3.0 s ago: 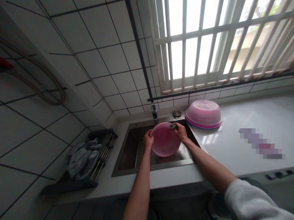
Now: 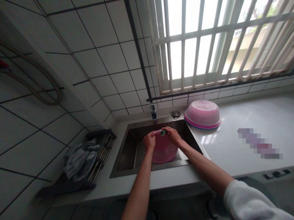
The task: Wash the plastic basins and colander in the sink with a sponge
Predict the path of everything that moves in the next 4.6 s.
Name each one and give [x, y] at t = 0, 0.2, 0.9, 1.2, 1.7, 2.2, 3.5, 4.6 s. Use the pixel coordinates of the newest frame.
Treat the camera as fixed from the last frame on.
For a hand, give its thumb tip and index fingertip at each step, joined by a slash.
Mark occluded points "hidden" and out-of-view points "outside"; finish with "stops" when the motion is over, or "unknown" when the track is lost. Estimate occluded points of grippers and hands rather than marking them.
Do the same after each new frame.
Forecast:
pink plastic colander: [164, 147] [159, 136] [159, 141] [152, 147] [157, 144] [165, 142] [164, 141] [162, 143]
green sponge cloth: [163, 133] [173, 127] [165, 132] [161, 134] [170, 130] [170, 126] [167, 134] [165, 133]
left hand: [154, 135]/[156, 131] [146, 132]/[147, 133] [148, 129]/[151, 135] [152, 132]/[151, 136] [156, 139]/[157, 139] [161, 132]/[162, 134] [159, 129]/[161, 136] [158, 131]/[160, 135]
right hand: [166, 133]/[162, 130] [173, 129]/[172, 126] [167, 133]/[164, 129] [162, 136]/[161, 136] [169, 126]/[170, 128] [168, 129]/[168, 120] [168, 129]/[168, 130] [165, 132]/[165, 129]

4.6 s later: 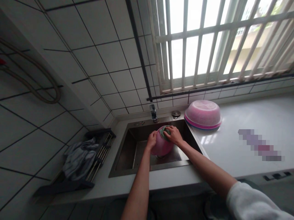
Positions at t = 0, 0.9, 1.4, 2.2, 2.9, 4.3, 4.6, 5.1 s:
green sponge cloth: [164, 133] [164, 130] [158, 136] [159, 136] [156, 140] [160, 136] [155, 136] [160, 131]
left hand: [157, 131]/[160, 134] [155, 129]/[157, 137] [152, 131]/[156, 134] [155, 129]/[158, 134] [151, 129]/[153, 136] [148, 132]/[150, 133] [149, 130]/[152, 137] [152, 129]/[155, 135]
right hand: [164, 132]/[165, 129] [166, 130]/[165, 127] [158, 141]/[153, 138] [160, 136]/[157, 132] [156, 145]/[150, 142] [161, 136]/[159, 131] [156, 144]/[152, 140] [163, 132]/[161, 126]

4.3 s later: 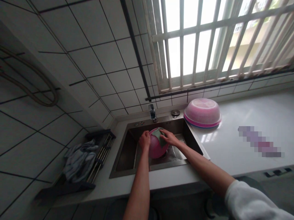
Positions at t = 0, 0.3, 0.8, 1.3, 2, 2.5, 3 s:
green sponge cloth: [159, 136] [154, 136] [159, 131] [163, 132] [154, 140] [156, 133] [160, 131]
left hand: [147, 132]/[149, 132] [148, 130]/[151, 137] [151, 129]/[154, 135] [153, 130]/[156, 136] [148, 130]/[152, 136] [149, 128]/[155, 133] [153, 130]/[156, 134]
right hand: [161, 136]/[159, 130] [155, 144]/[151, 140] [162, 132]/[160, 126] [164, 130]/[163, 125] [155, 146]/[149, 141] [157, 139]/[154, 134] [163, 132]/[161, 127]

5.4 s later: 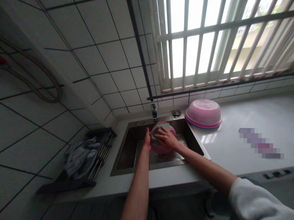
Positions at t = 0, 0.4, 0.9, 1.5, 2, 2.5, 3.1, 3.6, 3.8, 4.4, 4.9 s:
green sponge cloth: [158, 134] [164, 129] [160, 134] [167, 128] [158, 132] [163, 128] [162, 128] [162, 129] [157, 132] stops
left hand: [148, 127]/[156, 131] [149, 127]/[157, 134] [151, 127]/[159, 132] [156, 130]/[158, 131] [153, 128]/[157, 133] stops
right hand: [158, 140]/[154, 136] [166, 130]/[164, 125] [161, 137]/[159, 130] [169, 128]/[169, 125] [160, 138]/[157, 133] [166, 129]/[164, 124] [163, 132]/[161, 127] [165, 130]/[161, 126] [158, 143]/[153, 140] stops

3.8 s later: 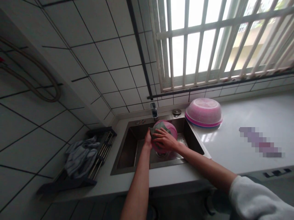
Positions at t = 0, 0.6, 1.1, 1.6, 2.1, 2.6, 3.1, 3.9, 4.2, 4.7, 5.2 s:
green sponge cloth: [157, 131] [158, 131] [157, 131] [160, 132] [165, 130] [167, 129] [163, 134] [162, 130] [157, 134] [163, 129] [165, 128]
left hand: [150, 128]/[156, 129] [150, 127]/[157, 129] [150, 128]/[158, 131] [151, 129]/[158, 130] [153, 128]/[158, 132] [157, 127]/[160, 132] [150, 132]/[150, 125] [150, 127]/[154, 133] [149, 126]/[154, 131] [150, 126]/[156, 133] unknown
right hand: [158, 142]/[153, 140] [158, 141]/[153, 140] [158, 141]/[154, 138] [161, 135]/[157, 132] [165, 129]/[163, 125] [166, 128]/[165, 124] [166, 132]/[163, 127] [164, 130]/[161, 125] [160, 136]/[155, 131] [166, 128]/[163, 124] [168, 126]/[165, 122]

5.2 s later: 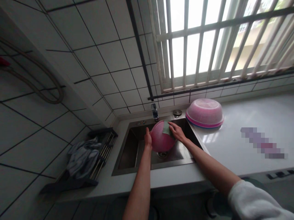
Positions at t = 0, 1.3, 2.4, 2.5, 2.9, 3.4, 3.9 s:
green sponge cloth: [166, 128] [167, 131] [159, 135] [157, 136] [163, 130] [167, 129] [167, 129]
right hand: [169, 127]/[166, 122] [169, 129]/[167, 126] [161, 136]/[156, 132] [158, 140]/[153, 136] [166, 130]/[162, 125] [168, 126]/[166, 122] [167, 129]/[165, 126]

